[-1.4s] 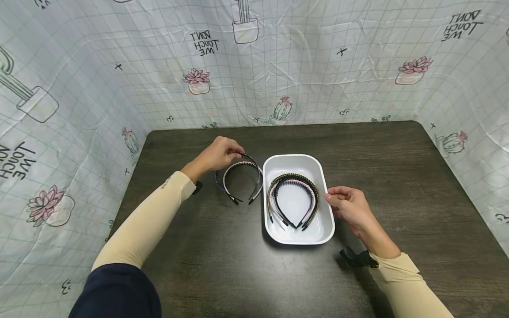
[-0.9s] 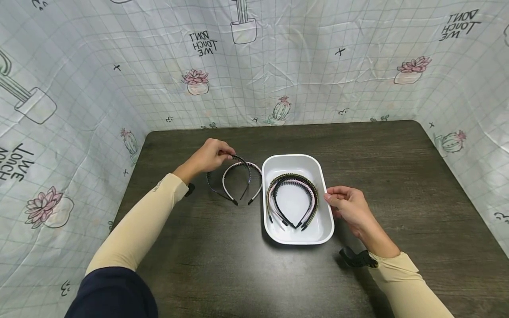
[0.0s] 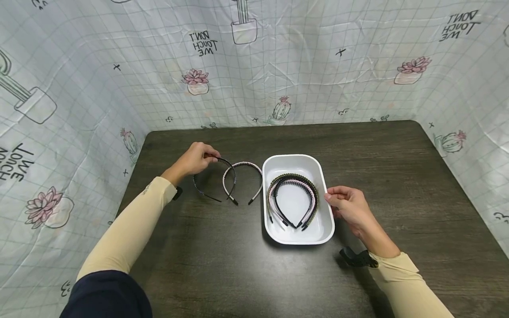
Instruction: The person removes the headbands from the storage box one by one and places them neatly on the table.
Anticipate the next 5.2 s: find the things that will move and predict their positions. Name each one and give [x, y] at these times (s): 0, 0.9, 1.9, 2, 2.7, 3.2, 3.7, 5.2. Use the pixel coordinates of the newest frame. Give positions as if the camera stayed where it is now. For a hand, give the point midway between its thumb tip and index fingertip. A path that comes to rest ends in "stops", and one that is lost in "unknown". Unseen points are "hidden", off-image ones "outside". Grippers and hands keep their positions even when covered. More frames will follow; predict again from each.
black toothed headband: [216, 178] [204, 180] stops
left hand: [228, 158] [216, 163] [216, 164] [217, 164] [218, 164] [218, 165] [218, 164] [227, 160]

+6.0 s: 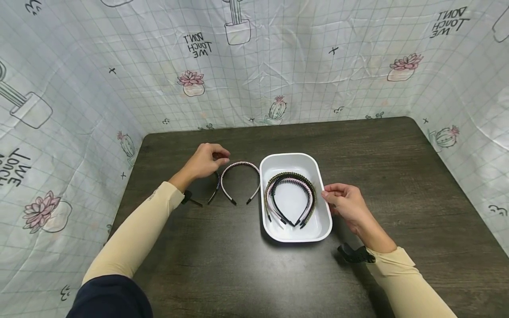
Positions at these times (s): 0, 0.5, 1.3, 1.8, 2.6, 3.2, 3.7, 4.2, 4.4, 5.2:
left hand: [238, 158] [255, 154] [273, 155] [286, 157] [303, 162] [309, 166] [315, 167] [316, 169] [317, 169] [318, 174]

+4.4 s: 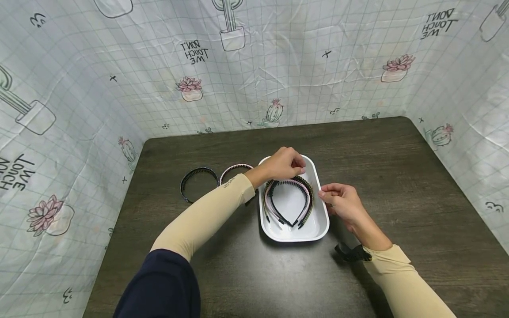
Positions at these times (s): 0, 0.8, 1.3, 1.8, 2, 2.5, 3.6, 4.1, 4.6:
left hand: [313, 169] [314, 174] [312, 176] [308, 177] [309, 177] [306, 179] [307, 176] [305, 172] [305, 170]

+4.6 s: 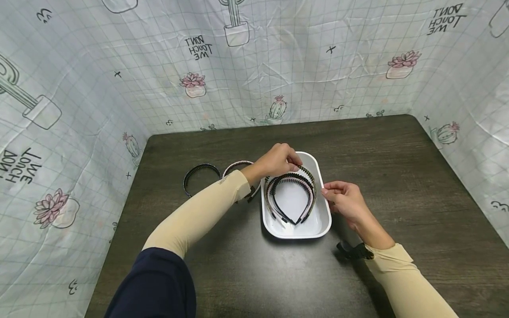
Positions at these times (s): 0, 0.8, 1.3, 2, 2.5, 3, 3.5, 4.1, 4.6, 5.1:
olive-green toothed headband: [290, 186] [291, 184] [289, 182] [276, 177] [262, 175] [251, 174] [243, 175] [233, 178] [224, 179] [213, 178]
left hand: [308, 167] [309, 166] [307, 160] [294, 155] [280, 154] [268, 153] [259, 155] [247, 156] [240, 158] [229, 158]

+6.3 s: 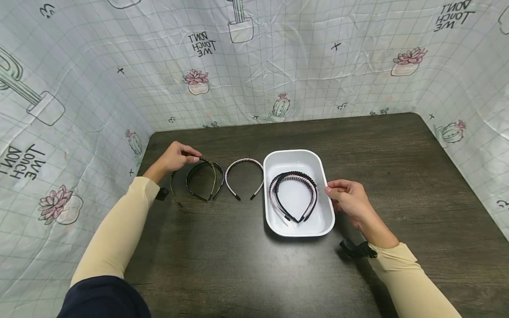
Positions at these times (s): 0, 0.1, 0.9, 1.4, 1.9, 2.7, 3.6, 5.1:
olive-green toothed headband: [194, 178] [192, 179] [177, 179] [168, 180] [164, 183] stops
left hand: [209, 157] [207, 158] [194, 160] [185, 161] stops

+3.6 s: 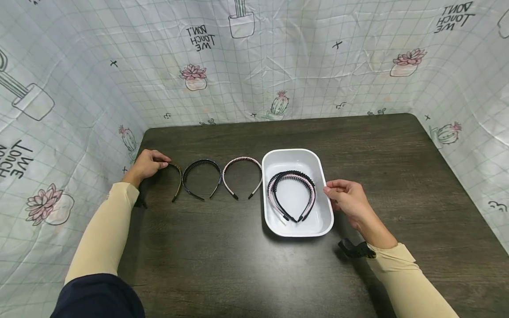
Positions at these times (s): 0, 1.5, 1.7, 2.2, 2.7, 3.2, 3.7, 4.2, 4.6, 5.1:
left hand: [179, 162] [178, 158] [180, 156] [184, 154] [191, 151] [199, 151] [213, 150] [225, 148] [235, 149] [247, 149]

